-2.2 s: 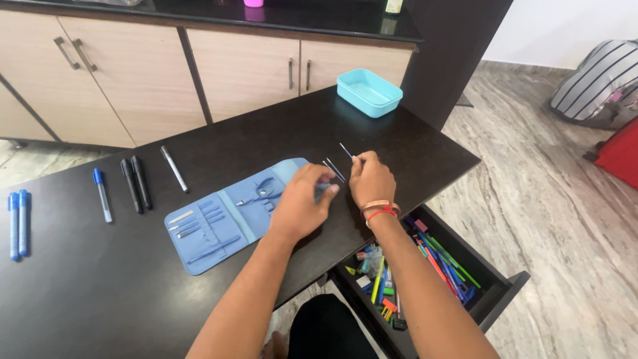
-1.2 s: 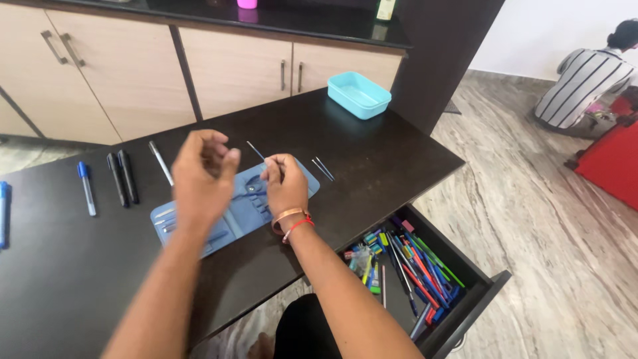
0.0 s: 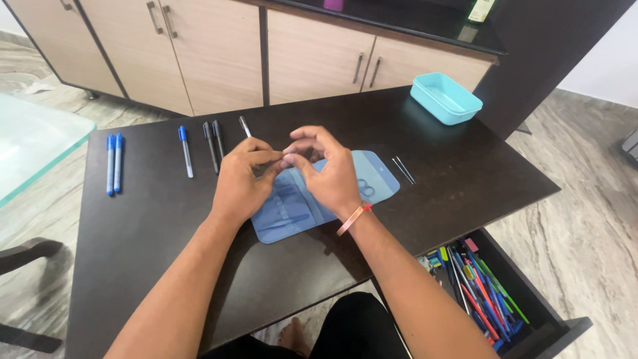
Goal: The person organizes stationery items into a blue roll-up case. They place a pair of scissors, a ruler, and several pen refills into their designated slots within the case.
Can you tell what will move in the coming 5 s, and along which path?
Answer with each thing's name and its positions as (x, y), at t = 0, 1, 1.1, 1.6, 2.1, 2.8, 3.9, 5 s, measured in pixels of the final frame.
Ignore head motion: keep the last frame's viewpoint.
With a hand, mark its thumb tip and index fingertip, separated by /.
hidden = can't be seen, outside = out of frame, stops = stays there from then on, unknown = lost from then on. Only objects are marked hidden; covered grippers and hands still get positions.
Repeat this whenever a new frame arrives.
thin blue metal-tipped manicure pick: (284, 157) (288, 156) (288, 156) (288, 160) (292, 171) (290, 196) (279, 192) (281, 193)
left hand: (287, 165)/(283, 156) (276, 156)/(271, 153) (274, 155)/(270, 153) (274, 161)/(269, 160) (270, 184)/(270, 172) (273, 192)/(271, 177) (271, 188)/(271, 175) (272, 198)/(272, 177)
right hand: (289, 156)/(294, 137) (298, 159)/(302, 155) (299, 159)/(303, 154) (302, 162)/(301, 156) (308, 172)/(307, 167) (313, 190)/(301, 191) (290, 194)/(294, 188) (296, 194)/(297, 185)

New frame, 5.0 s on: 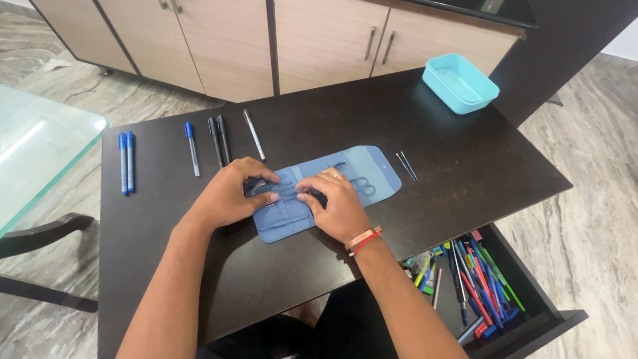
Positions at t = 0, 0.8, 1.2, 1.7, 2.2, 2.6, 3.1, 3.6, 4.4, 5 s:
slim blue flat-tipped manicure tool: (409, 165) (409, 165) (409, 165) (409, 165) (409, 165) (409, 165) (408, 164) (415, 159) (441, 146) (438, 141)
left hand: (277, 200)/(276, 180) (276, 202)/(276, 181) (320, 162)/(317, 151) (400, 146)/(397, 146) (410, 174)/(406, 169) (409, 176)/(406, 171) (409, 177)/(405, 172) (415, 170)/(409, 166) (302, 182)/(305, 165) (302, 185)/(302, 173)
right hand: (299, 197)/(300, 189) (296, 200)/(297, 192) (327, 165)/(327, 161) (408, 158)/(415, 157) (421, 168)/(430, 169) (422, 165)/(431, 170) (414, 168)/(421, 176) (423, 162)/(428, 165) (441, 157)/(444, 158) (434, 153)/(431, 155)

